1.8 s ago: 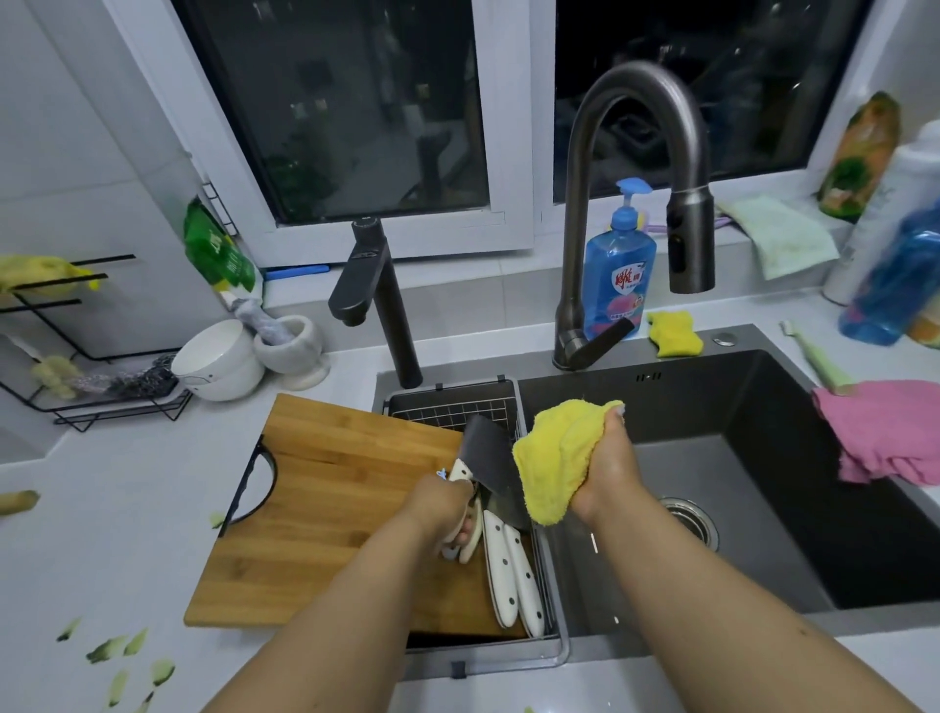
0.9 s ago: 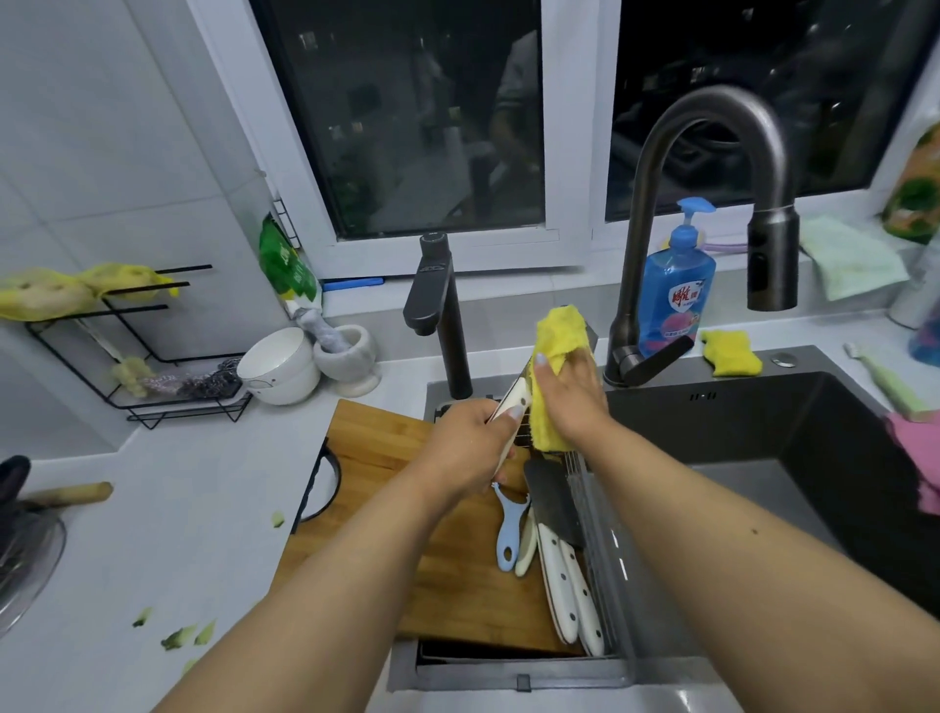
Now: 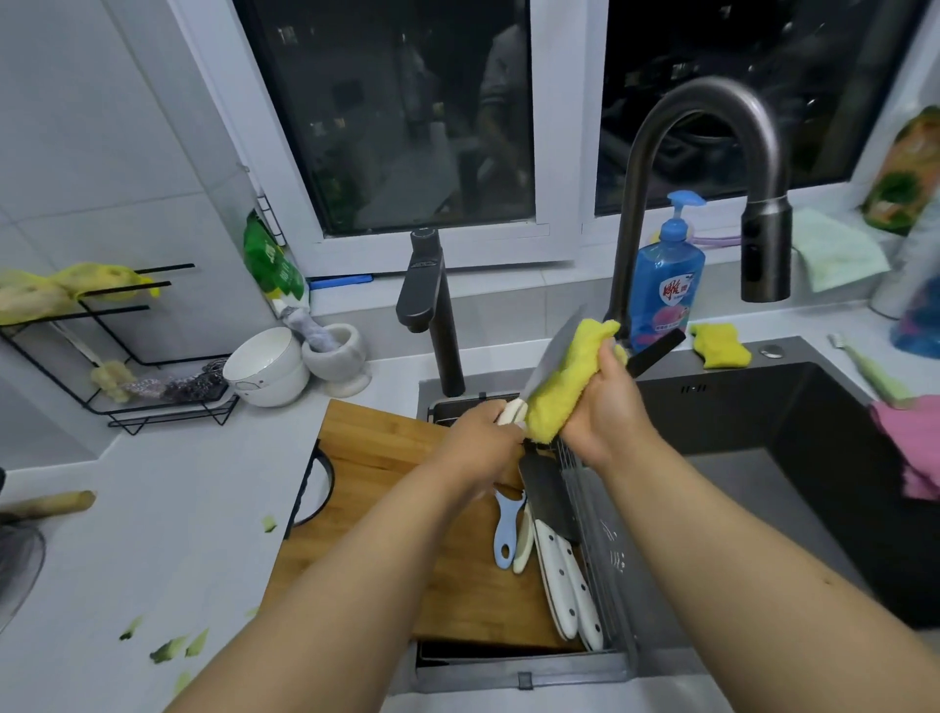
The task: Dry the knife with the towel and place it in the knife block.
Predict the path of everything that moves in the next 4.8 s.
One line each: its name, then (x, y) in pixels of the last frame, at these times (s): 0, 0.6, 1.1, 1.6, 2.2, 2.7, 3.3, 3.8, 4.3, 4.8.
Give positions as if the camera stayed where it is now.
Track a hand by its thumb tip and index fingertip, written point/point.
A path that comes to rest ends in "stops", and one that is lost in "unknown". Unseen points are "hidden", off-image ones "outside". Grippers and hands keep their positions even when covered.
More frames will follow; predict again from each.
yellow towel: (570, 379) (577, 325) (590, 385) (532, 411) (559, 412) (493, 499) (490, 526) stops
white-handled cleaver: (529, 394) (544, 400) (527, 405) (507, 387) (521, 431) (413, 452) (391, 453) (321, 419) outside hidden
left hand: (520, 418)/(527, 411) (532, 422)/(547, 405) (517, 434)/(521, 457) (475, 375)/(493, 417) (489, 421)/(500, 458) (427, 491)/(425, 495) (392, 423)/(411, 448) (326, 425)/(300, 364) outside unknown
right hand: (602, 338)/(556, 338) (557, 341)/(569, 323) (621, 336)/(578, 348) (549, 367)/(510, 376) (568, 373)/(570, 372) (497, 439)/(496, 455) (402, 466)/(365, 426) (314, 430)/(298, 410) outside unknown

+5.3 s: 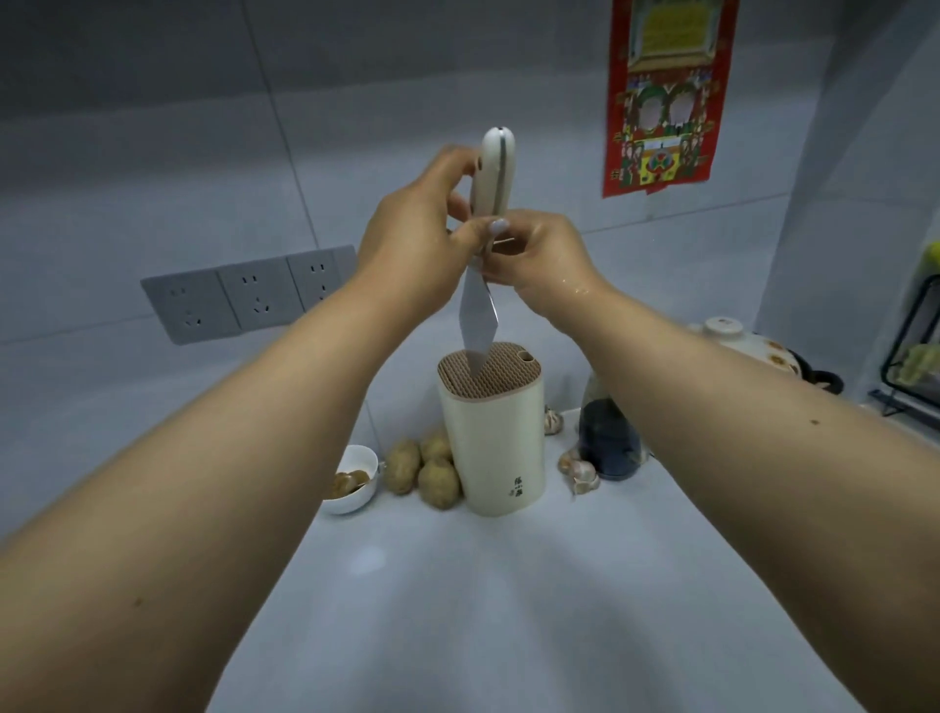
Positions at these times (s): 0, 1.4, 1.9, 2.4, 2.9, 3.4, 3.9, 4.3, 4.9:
white-handled cleaver: (483, 253) (467, 339) (466, 336) (466, 336) hidden hidden hidden hidden hidden
left hand: (502, 210)/(485, 161) (475, 351)/(464, 311) (478, 354)/(446, 323) (630, 379)/(612, 379) outside outside outside unknown
right hand: (473, 255)/(465, 234) (516, 380)/(499, 369) (513, 364)/(507, 353) (657, 346)/(634, 350) outside outside unknown

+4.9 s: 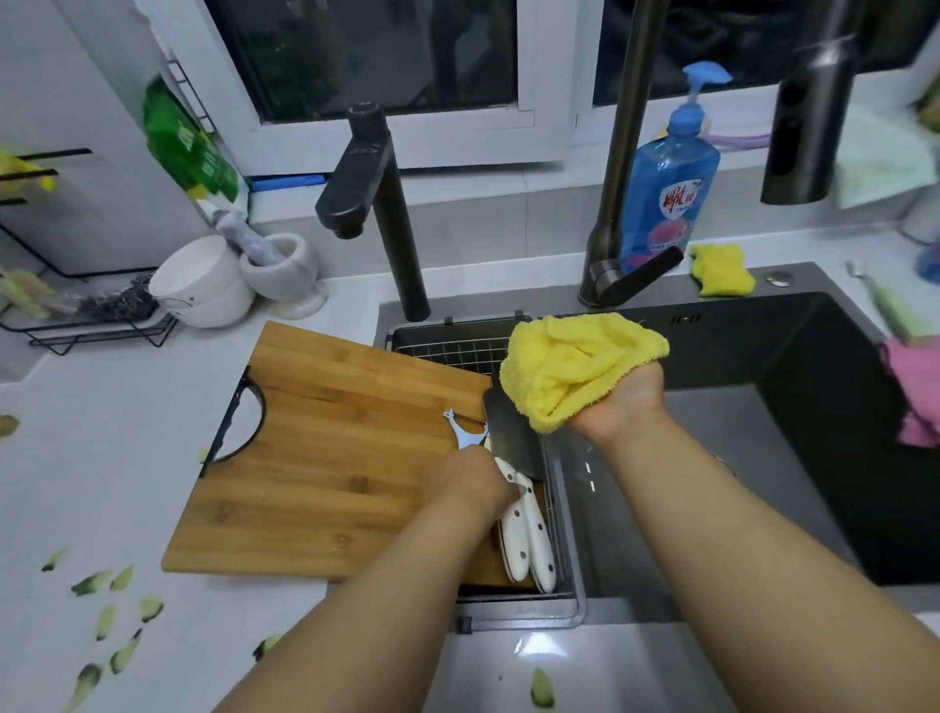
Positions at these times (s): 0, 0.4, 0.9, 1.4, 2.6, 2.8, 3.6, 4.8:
yellow towel: (573, 365) (592, 371) (563, 358) (491, 306) (447, 322) (472, 312) (413, 507) hidden
white-handled broad knife: (507, 470) (510, 469) (467, 406) (456, 371) hidden hidden (241, 424) outside
left hand: (523, 481)/(493, 488) (527, 483)/(491, 484) (458, 414)/(453, 436) (445, 397)/(443, 425) unknown
right hand: (609, 329)/(569, 320) (635, 335)/(588, 326) (590, 305)/(561, 314) (508, 300)/(515, 266) (473, 297)/(463, 268) (497, 297)/(490, 289) (330, 422)/(290, 372) outside

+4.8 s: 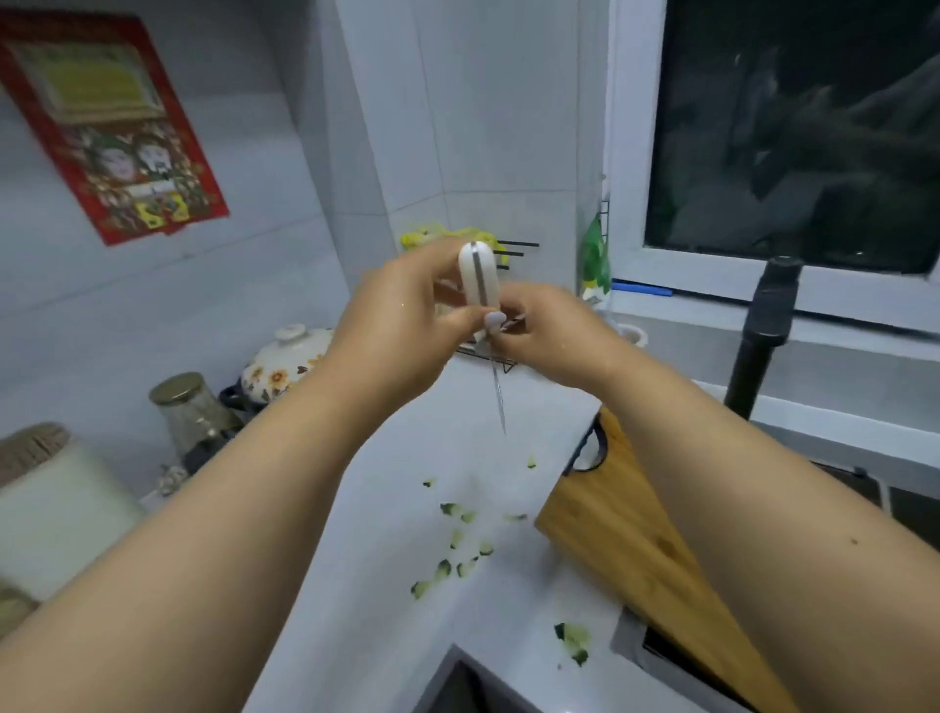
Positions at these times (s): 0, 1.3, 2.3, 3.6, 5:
white-handled broad knife: (489, 323) outside outside outside outside
left hand: (500, 314)/(500, 265) outside (9, 465)/outside (11, 468)/outside (313, 382)/(311, 410)
right hand: (482, 337)/(481, 332) outside outside (34, 405)/(52, 422) (345, 315)/(330, 349)

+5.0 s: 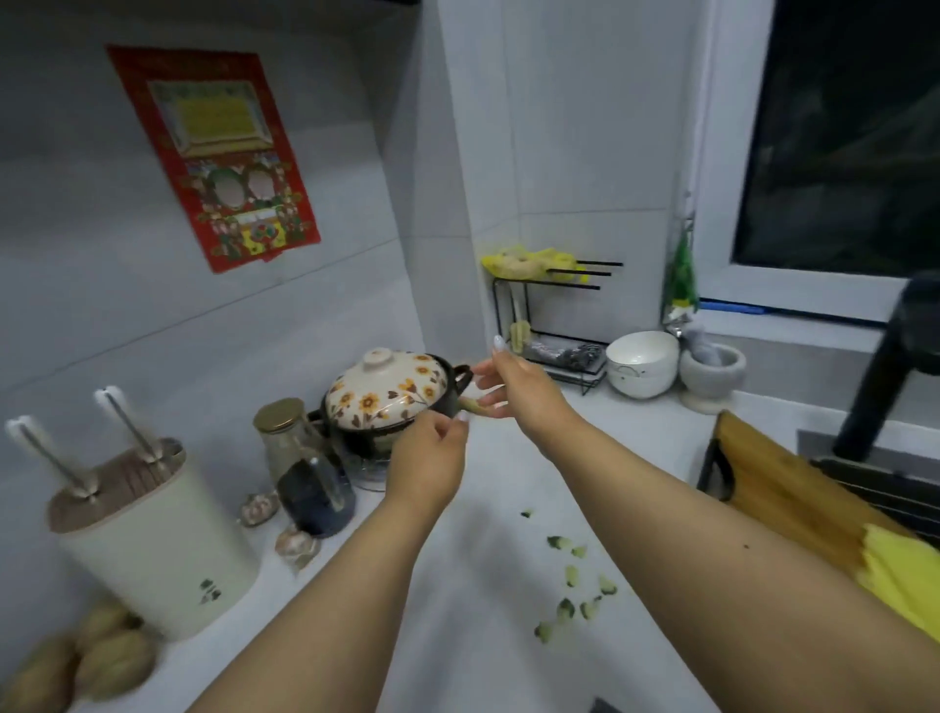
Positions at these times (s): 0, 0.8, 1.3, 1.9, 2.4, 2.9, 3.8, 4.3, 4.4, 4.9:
yellow towel: (903, 576) (903, 576) outside outside outside outside outside outside outside outside
left hand: (460, 408)/(458, 437) (920, 565)/(913, 582) outside outside outside/(939, 506) outside/(939, 523) outside outside outside outside
right hand: (495, 338)/(471, 373) outside outside outside outside outside outside outside outside outside

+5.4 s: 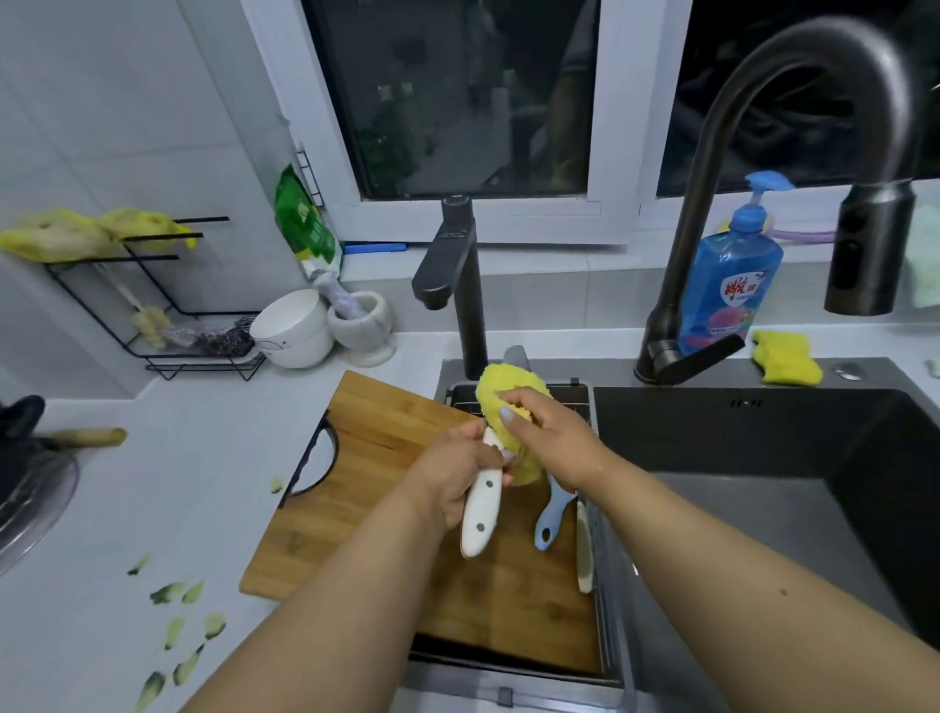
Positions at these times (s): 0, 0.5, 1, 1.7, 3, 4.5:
yellow towel: (510, 412) (529, 411) (535, 443) (501, 385) (458, 462) hidden
white-handled slim knife: (492, 456) (494, 451) (472, 433) (479, 447) (364, 432) outside
left hand: (514, 462)/(521, 434) (512, 470)/(523, 434) (486, 451)/(483, 413) (481, 443)/(493, 441) (369, 417)/(382, 418) outside
right hand: (503, 406)/(493, 394) (514, 396)/(511, 367) (567, 391)/(549, 397) (496, 396)/(488, 376) (401, 479)/(386, 420) outside

